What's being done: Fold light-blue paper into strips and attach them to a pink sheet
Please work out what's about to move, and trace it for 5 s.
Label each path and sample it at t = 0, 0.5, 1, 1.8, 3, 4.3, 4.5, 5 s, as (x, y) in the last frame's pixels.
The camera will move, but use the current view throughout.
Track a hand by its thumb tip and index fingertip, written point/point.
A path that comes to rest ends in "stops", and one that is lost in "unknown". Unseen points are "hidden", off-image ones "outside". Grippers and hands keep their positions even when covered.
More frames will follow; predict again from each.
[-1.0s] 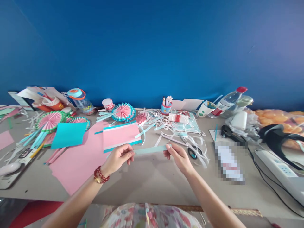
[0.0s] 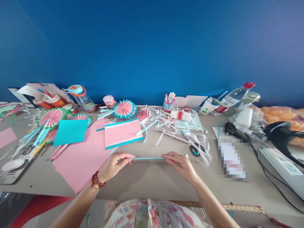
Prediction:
folded light-blue paper strip: (148, 158) (148, 159) (148, 155) (143, 155) (140, 160) (140, 158) (141, 157) (151, 147)
left hand: (131, 158)/(135, 158) (130, 160)/(134, 158) (129, 149)/(129, 149) (132, 151)/(132, 151) (138, 157)/(142, 158) (141, 160)/(143, 158) (139, 161)/(140, 154) (123, 145)/(126, 141)
right hand: (168, 160)/(161, 157) (167, 161)/(161, 157) (167, 160)/(164, 152) (159, 165)/(155, 159) (158, 166)/(157, 176) (153, 170)/(152, 169) (154, 170)/(153, 170) (162, 164)/(160, 164)

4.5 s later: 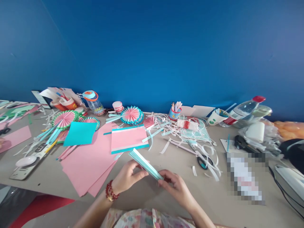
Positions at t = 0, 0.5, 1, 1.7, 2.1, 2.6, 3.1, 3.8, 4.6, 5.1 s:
folded light-blue paper strip: (146, 165) (157, 155) (171, 147) (177, 148) (158, 152) (163, 158) (160, 176) (156, 174) (161, 175) (160, 175)
pink sheet with teal borders: (129, 139) (131, 137) (121, 126) (152, 170) (153, 170) (154, 170) (148, 146) stops
pale pink utility knife: (183, 146) (183, 146) (183, 146) (183, 146) (183, 146) (183, 146) (183, 146) (183, 147) (184, 178) (186, 179)
left hand: (145, 168)/(146, 161) (129, 151)/(132, 147) (105, 138)/(107, 135) (145, 194)/(149, 185) (162, 160)/(163, 164) (150, 180)/(152, 159) (145, 152)/(150, 144) (148, 176)/(152, 172) (156, 179)/(160, 180) (156, 175)/(159, 172)
right hand: (159, 179)/(158, 179) (168, 173)/(165, 174) (179, 168)/(175, 167) (185, 166)/(184, 163) (166, 171)/(166, 169) (178, 172)/(175, 169) (177, 179)/(171, 173) (186, 150)/(183, 148) (193, 184)/(185, 178) (195, 186)/(187, 179)

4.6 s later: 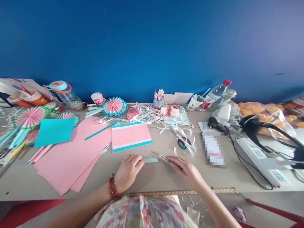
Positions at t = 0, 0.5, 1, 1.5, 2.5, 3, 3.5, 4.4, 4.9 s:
folded light-blue paper strip: (145, 160) (144, 160) (139, 158) (139, 157) (133, 157) hidden hidden (132, 157) (133, 157)
pale pink utility knife: (165, 159) (167, 159) (161, 159) (161, 159) (161, 160) (159, 161) (159, 160) (156, 161) (156, 161)
left hand: (140, 164)/(145, 164) (140, 161)/(144, 158) (135, 159)/(139, 158) (135, 158)/(139, 156) (146, 184)/(149, 159) unknown
right hand: (173, 163)/(167, 159) (175, 164)/(168, 160) (170, 163)/(164, 159) (170, 164)/(164, 160) (169, 163)/(163, 160) (170, 164)/(163, 160) (169, 164)/(162, 160) (167, 166)/(160, 162) (166, 166)/(160, 162)

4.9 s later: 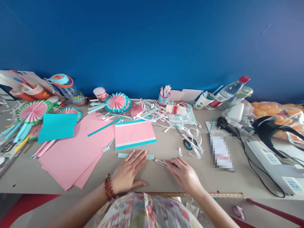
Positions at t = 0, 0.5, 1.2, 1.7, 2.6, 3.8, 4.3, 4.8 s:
pale pink utility knife: (161, 163) (159, 163) (157, 164) (155, 163) (152, 163) (147, 163) (143, 163) (143, 163)
left hand: (146, 186)/(149, 157) (146, 185)/(149, 157) (147, 186)/(149, 157) (143, 187)/(145, 155) (142, 187)/(144, 155) (132, 184)/(135, 155) unknown
right hand: (171, 167)/(164, 162) (169, 168)/(163, 163) (166, 168)/(159, 163) (164, 168)/(158, 164) (159, 168)/(154, 164) (155, 167)/(150, 163) (150, 167)/(146, 163) (151, 168)/(146, 163)

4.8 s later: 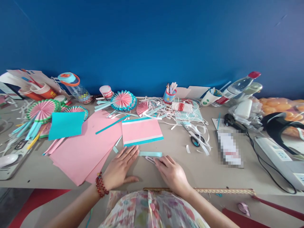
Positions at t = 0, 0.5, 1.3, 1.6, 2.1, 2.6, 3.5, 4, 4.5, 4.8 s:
pale pink utility knife: (152, 160) (149, 161) (146, 161) (143, 162) stops
left hand: (139, 180)/(141, 152) (139, 181)/(141, 152) (134, 181)/(136, 153) (134, 181)/(136, 152) (123, 172)/(127, 155) (124, 174)/(128, 155) (128, 157)/(136, 156) stops
right hand: (160, 165)/(155, 160) (156, 165)/(152, 161) (153, 166)/(149, 161) (150, 166)/(145, 161) (150, 166)/(145, 161) (150, 166)/(145, 161) (152, 162)/(146, 158) (151, 162)/(145, 159) stops

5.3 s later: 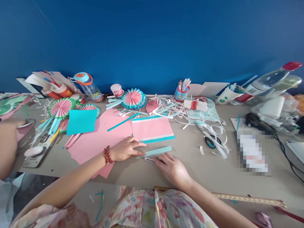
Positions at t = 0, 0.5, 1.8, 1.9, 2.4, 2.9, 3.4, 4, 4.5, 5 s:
folded light-blue paper strip: (155, 151) (155, 151) (155, 151) (155, 151) (155, 151) (154, 151) (157, 147) (158, 146) (164, 151) (163, 153)
pale pink utility knife: (151, 160) (150, 160) (151, 161) (150, 161) (150, 167) (187, 143) (185, 145) (185, 146) (188, 145) (190, 145)
left hand: (137, 154)/(147, 155) (138, 160)/(146, 156) (138, 156)/(146, 156) (138, 156)/(147, 156) (136, 154)/(147, 155) (144, 158)/(145, 151) (148, 148)/(148, 147) (147, 135)/(150, 131) (158, 147)/(157, 149) (156, 155)/(157, 159)
right hand: (160, 163)/(154, 160) (160, 163)/(153, 159) (160, 164)/(154, 160) (160, 164)/(154, 161) (159, 168)/(153, 164) (192, 154)/(186, 147) (192, 154)/(187, 149) (193, 155)/(188, 150) (194, 155)/(189, 149) (196, 154)/(192, 149)

